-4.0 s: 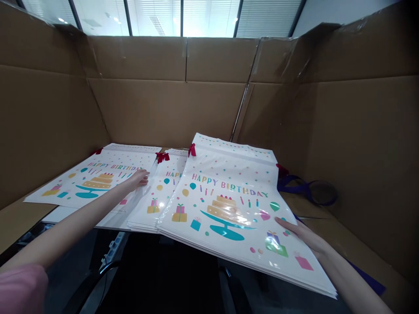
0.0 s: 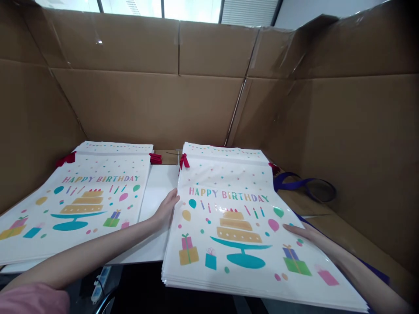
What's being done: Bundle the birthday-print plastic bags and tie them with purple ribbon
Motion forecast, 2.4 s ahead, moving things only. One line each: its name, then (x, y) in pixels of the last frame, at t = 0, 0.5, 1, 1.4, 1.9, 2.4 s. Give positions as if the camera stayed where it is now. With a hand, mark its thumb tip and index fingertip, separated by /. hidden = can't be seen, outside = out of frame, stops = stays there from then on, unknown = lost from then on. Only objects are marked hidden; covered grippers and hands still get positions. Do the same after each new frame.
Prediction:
thick stack of birthday-print plastic bags: (232, 212) (232, 213) (224, 213) (223, 215) stops
right hand: (279, 228)/(275, 220) (282, 227)/(275, 220) (273, 224)/(269, 217) (276, 225)/(264, 218) (299, 234)/(289, 232) (313, 279)/(308, 268)

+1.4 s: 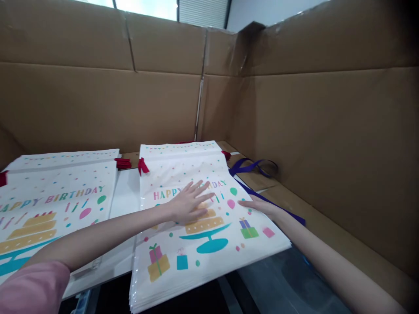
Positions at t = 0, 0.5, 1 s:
left hand: (205, 209)/(212, 192) (218, 218)/(224, 205) (219, 219)/(224, 204)
right hand: (239, 205)/(232, 201) (256, 208)/(251, 208) (266, 241)/(265, 234)

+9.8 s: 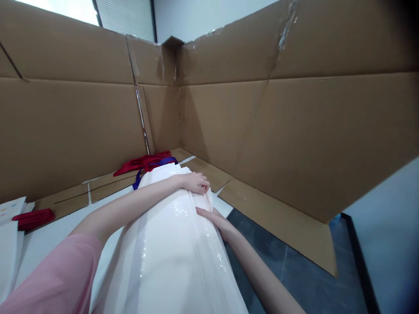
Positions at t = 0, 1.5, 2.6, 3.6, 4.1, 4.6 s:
thick stack of birthday-print plastic bags: (169, 244) (169, 248) (170, 257) (168, 255) (164, 248) (167, 252)
left hand: (204, 193)/(206, 192) (205, 199)/(204, 201) (211, 202)/(210, 204) (214, 198)/(208, 201) (207, 191)/(200, 195) (209, 197)/(203, 199)
right hand: (196, 208)/(193, 204) (213, 195)/(197, 200) unknown

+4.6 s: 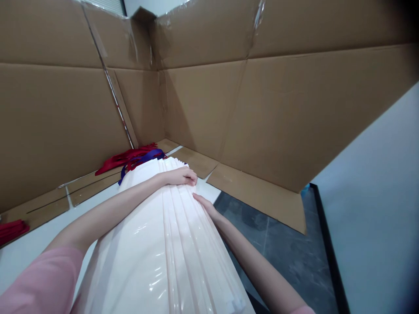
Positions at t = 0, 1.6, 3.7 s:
thick stack of birthday-print plastic bags: (160, 242) (166, 254) (138, 274)
left hand: (197, 184)/(192, 187) (156, 178)/(157, 174) outside/(35, 290)

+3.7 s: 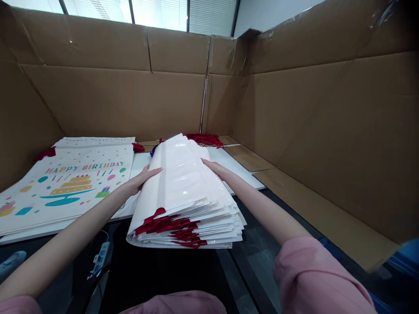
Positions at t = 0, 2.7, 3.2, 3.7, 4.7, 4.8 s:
left hand: (160, 168)/(150, 165) (166, 166)/(163, 155) (170, 168)/(168, 158) (175, 172)/(172, 159) unknown

